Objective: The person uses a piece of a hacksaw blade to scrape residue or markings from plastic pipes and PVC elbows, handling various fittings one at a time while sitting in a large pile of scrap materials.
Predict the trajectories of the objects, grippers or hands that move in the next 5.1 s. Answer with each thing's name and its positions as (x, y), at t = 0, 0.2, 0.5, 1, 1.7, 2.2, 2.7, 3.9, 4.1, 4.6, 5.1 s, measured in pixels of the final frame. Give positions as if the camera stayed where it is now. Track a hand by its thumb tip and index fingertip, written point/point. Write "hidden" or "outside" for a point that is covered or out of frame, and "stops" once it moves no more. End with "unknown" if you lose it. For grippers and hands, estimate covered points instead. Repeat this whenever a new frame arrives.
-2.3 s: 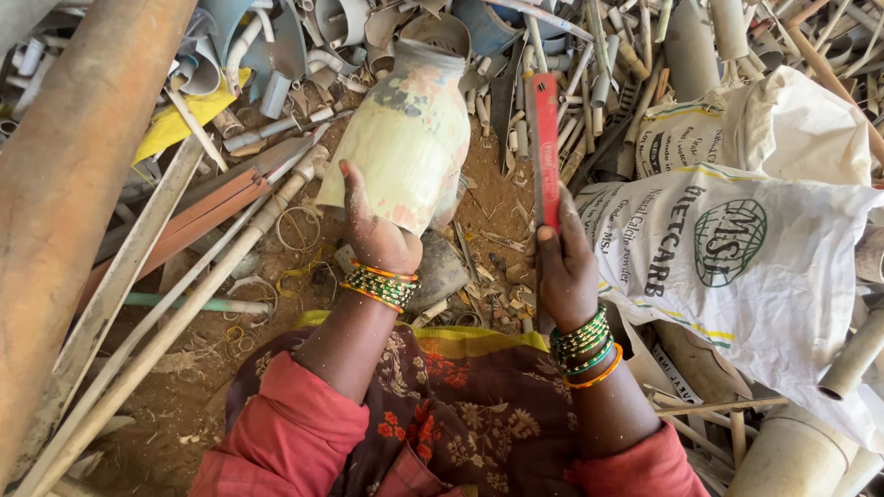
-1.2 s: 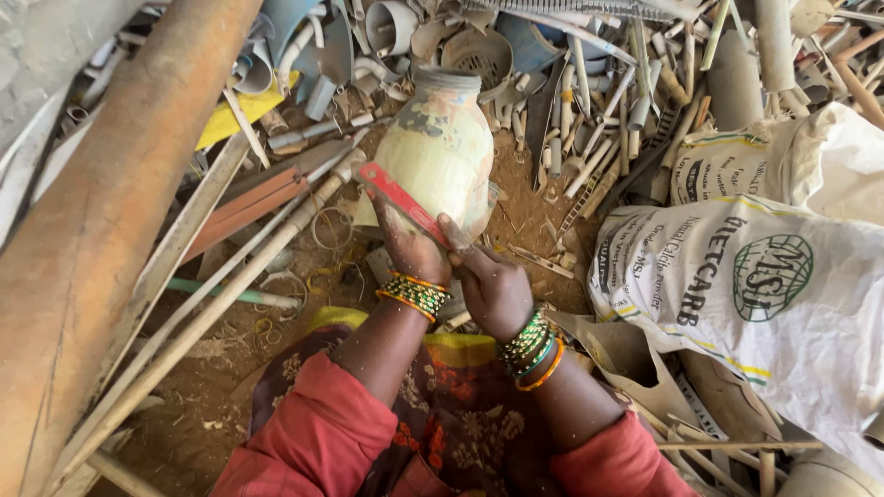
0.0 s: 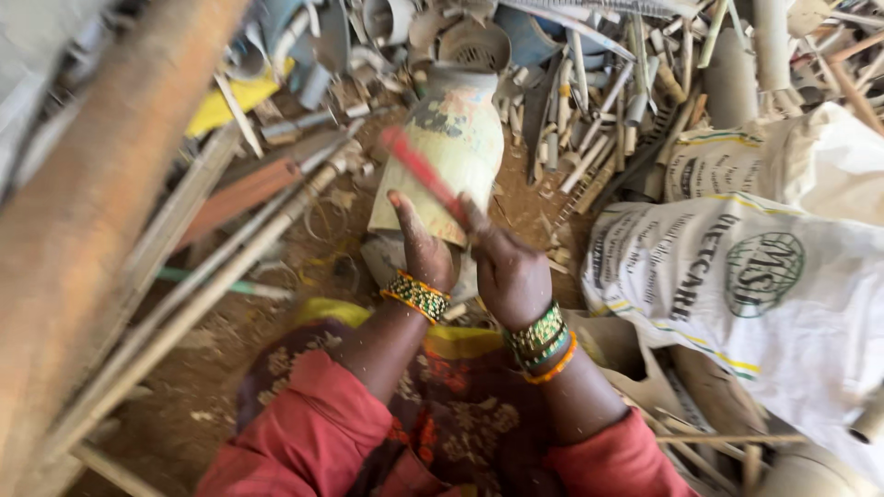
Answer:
red hacksaw blade: (456, 210) (444, 231) (436, 231) (430, 225) (495, 192) (440, 235) (484, 197) (599, 203) (617, 201) (614, 214) (625, 226)
cream PVC pipe with elbow fittings: (445, 155) (449, 162) (443, 160) (447, 158) (450, 163) (420, 162) (423, 161) (535, 187) (540, 188) (550, 206) (567, 216)
left hand: (391, 205)/(446, 185) (391, 204)/(447, 190) (395, 212)/(445, 218) (398, 217)/(457, 209) (409, 215)/(447, 201) (356, 202)/(394, 170) (381, 200)/(404, 173) (520, 243)/(515, 205) (521, 240)/(516, 209) (536, 259)/(530, 224) (555, 272)/(550, 227)
right hand: (483, 249)/(466, 195) (477, 266)/(456, 217) (473, 267)/(460, 247) (473, 265)/(447, 226) (511, 226)/(520, 183) (460, 263)/(457, 231) (486, 214)/(483, 194) (599, 247)/(615, 201) (616, 240)/(633, 189) (620, 248)/(624, 197) (635, 256)/(631, 198)

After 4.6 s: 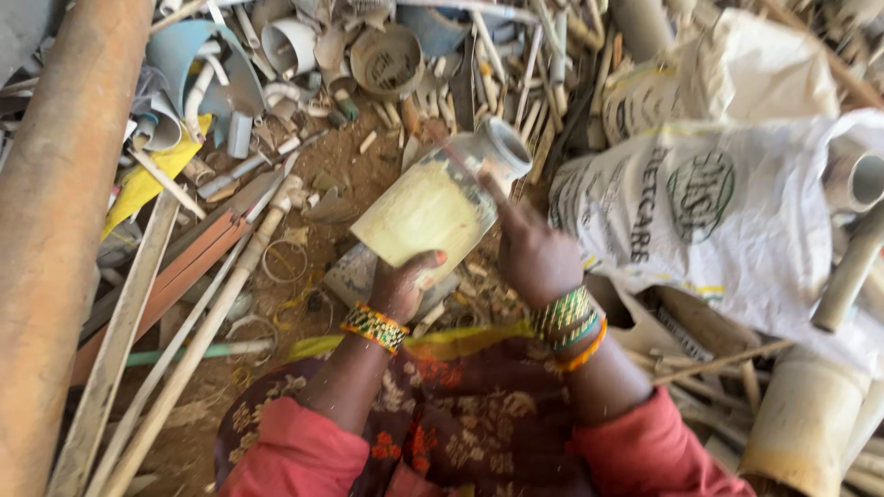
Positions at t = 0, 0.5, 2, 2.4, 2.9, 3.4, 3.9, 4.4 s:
red hacksaw blade: (489, 191) (509, 197) (457, 187) (421, 231) (447, 177) (486, 164) (445, 189) (496, 156)
cream PVC pipe with elbow fittings: (439, 199) (455, 204) (436, 180) (426, 176) (409, 164) (421, 177) (404, 179) (430, 186)
left hand: (438, 254)/(431, 221) (456, 261)/(447, 218) (441, 253)/(447, 253) (425, 252)/(421, 218) (418, 237)/(418, 229) (415, 246)/(408, 217) (398, 242)/(393, 212) (415, 256)/(411, 229)
right hand: (510, 219)/(489, 172) (530, 221)/(501, 170) (480, 214)/(464, 163) (459, 242)/(416, 203) (469, 201)/(454, 160) (494, 190)/(478, 161) (472, 211)/(448, 176) (507, 185)/(494, 145)

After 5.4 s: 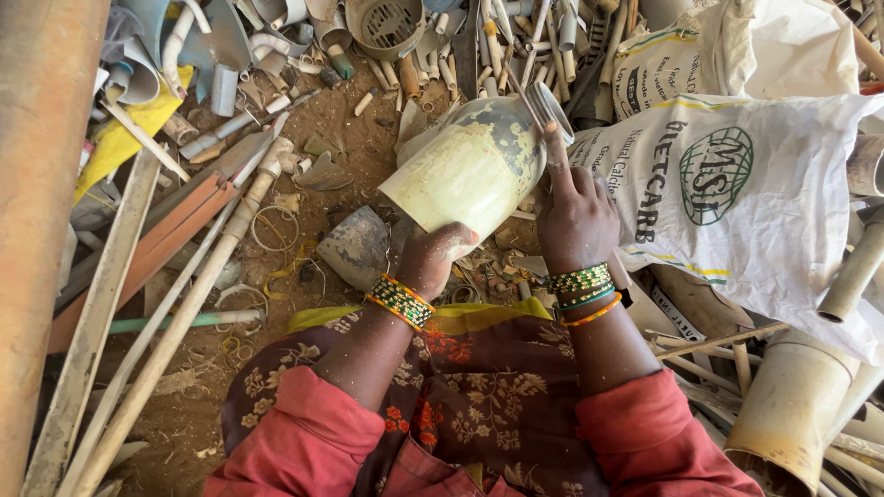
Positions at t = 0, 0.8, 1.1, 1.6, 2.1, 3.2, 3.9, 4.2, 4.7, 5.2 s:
red hacksaw blade: (546, 141) (572, 148) (549, 138) (541, 142) (516, 152) (463, 179) (432, 211) (421, 219) (423, 205) (411, 229)
cream PVC pipe with elbow fittings: (472, 163) (457, 154) (463, 156) (460, 158) (435, 161) (414, 146) (385, 125) (390, 129) (389, 132) (380, 139)
left hand: (465, 230)/(468, 213) (436, 221)/(438, 203) (445, 221)/(444, 197) (444, 219)/(446, 204) (411, 220)/(410, 193) (400, 219)/(392, 191) (323, 180)/(370, 143) (327, 189)/(378, 157) (332, 193)/(384, 162) (318, 188)/(378, 160)
right hand: (546, 184)/(555, 126) (570, 179)/(588, 131) (547, 176)/(556, 126) (533, 179)/(550, 128) (517, 175)/(528, 126) (477, 213)/(473, 167) (436, 230)/(437, 191) (422, 236)/(420, 192) (436, 225)/(429, 186) (425, 246)/(406, 203)

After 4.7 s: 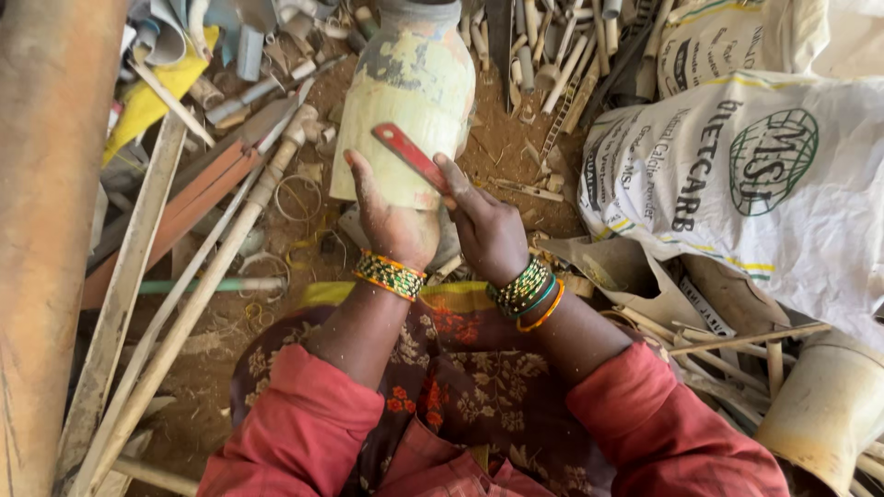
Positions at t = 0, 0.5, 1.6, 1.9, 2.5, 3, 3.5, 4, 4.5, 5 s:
red hacksaw blade: (442, 185) (428, 210) (433, 163) (429, 163) (425, 194) (459, 186) (489, 188) (465, 160) (465, 166) (444, 181)
cream PVC pipe with elbow fittings: (409, 105) (400, 112) (369, 93) (364, 91) (362, 86) (395, 69) (367, 117) (403, 113) (402, 108) (385, 93)
left hand: (348, 169)/(403, 137) (333, 164)/(396, 136) (308, 151)/(342, 110) (304, 156)/(333, 116) (301, 143)/(335, 103) (377, 125)/(408, 110) (368, 163)/(390, 141) (383, 182)/(395, 163) (380, 170)/(394, 151) (360, 156)/(384, 134)
right hand: (455, 206)/(449, 165) (443, 229)/(424, 183) (434, 184)/(446, 137) (427, 181)/(441, 138) (426, 210)/(436, 165) (453, 202)/(477, 155) (493, 196)/(493, 170) (462, 176)/(463, 137) (460, 176)/(465, 137) (451, 197)/(446, 153)

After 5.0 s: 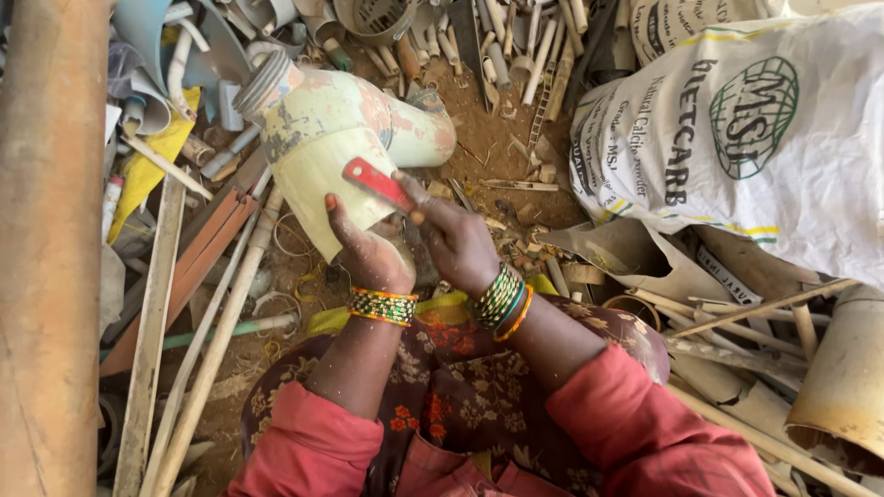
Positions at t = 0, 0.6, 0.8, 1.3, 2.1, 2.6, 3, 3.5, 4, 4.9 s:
red hacksaw blade: (413, 207) (426, 195) (420, 198) (435, 192) (414, 212) (413, 216) (418, 198) (510, 163) (512, 165) (521, 221)
cream PVC pipe with elbow fittings: (340, 135) (362, 142) (355, 139) (355, 132) (347, 130) (348, 132) (351, 131) (345, 124) (348, 112) (419, 236)
left hand: (326, 202)/(351, 172) (358, 208)/(369, 182) (355, 205)/(376, 175) (347, 200)/(365, 173) (321, 208)/(344, 183) (330, 205)/(349, 177) (334, 207)/(333, 187) (309, 196)/(335, 168) (323, 175)/(325, 156) (561, 352)/(566, 337)
right hand: (425, 220)/(407, 180) (429, 205)/(418, 172) (435, 216)/(414, 172) (438, 202)/(430, 166) (422, 224)/(398, 192) (420, 230)/(394, 195) (425, 210)/(411, 177) (506, 175)/(534, 137) (503, 172)/(523, 119) (514, 218)/(509, 197)

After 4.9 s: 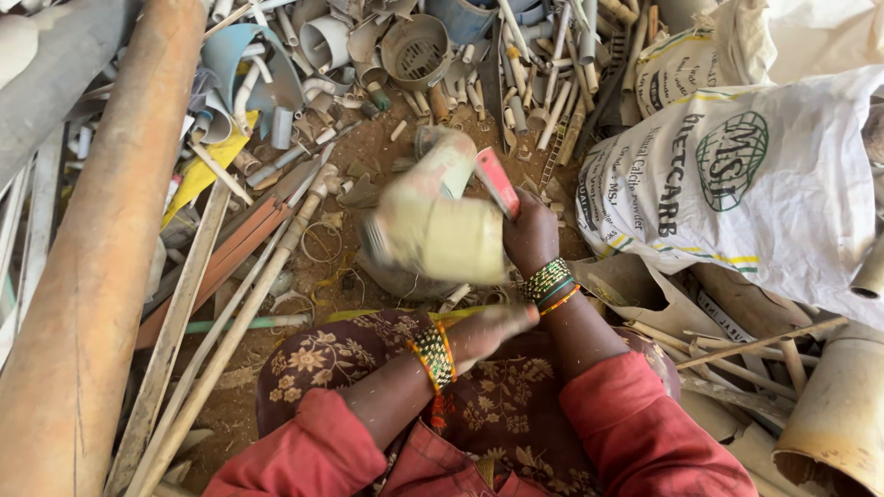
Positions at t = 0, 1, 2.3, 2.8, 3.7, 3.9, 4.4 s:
red hacksaw blade: (514, 213) (560, 235) (668, 224) (639, 198) (644, 210) (648, 217) (625, 214)
cream PVC pipe with elbow fittings: (431, 214) (451, 236) (509, 241) (509, 243) (487, 212) (453, 216) (422, 215)
left hand: (534, 311)/(542, 312) (438, 272)/(440, 277) (473, 262)/(454, 244) (480, 328)/(461, 304) (449, 237)/(460, 229) (372, 228)/(381, 222) (353, 247)/(351, 233)
right hand: (508, 210)/(506, 193) (556, 245)/(559, 231) (633, 203)/(643, 185) (610, 177)/(623, 160) (608, 194)/(618, 175) (611, 200)/(621, 180) (587, 203)/(595, 184)

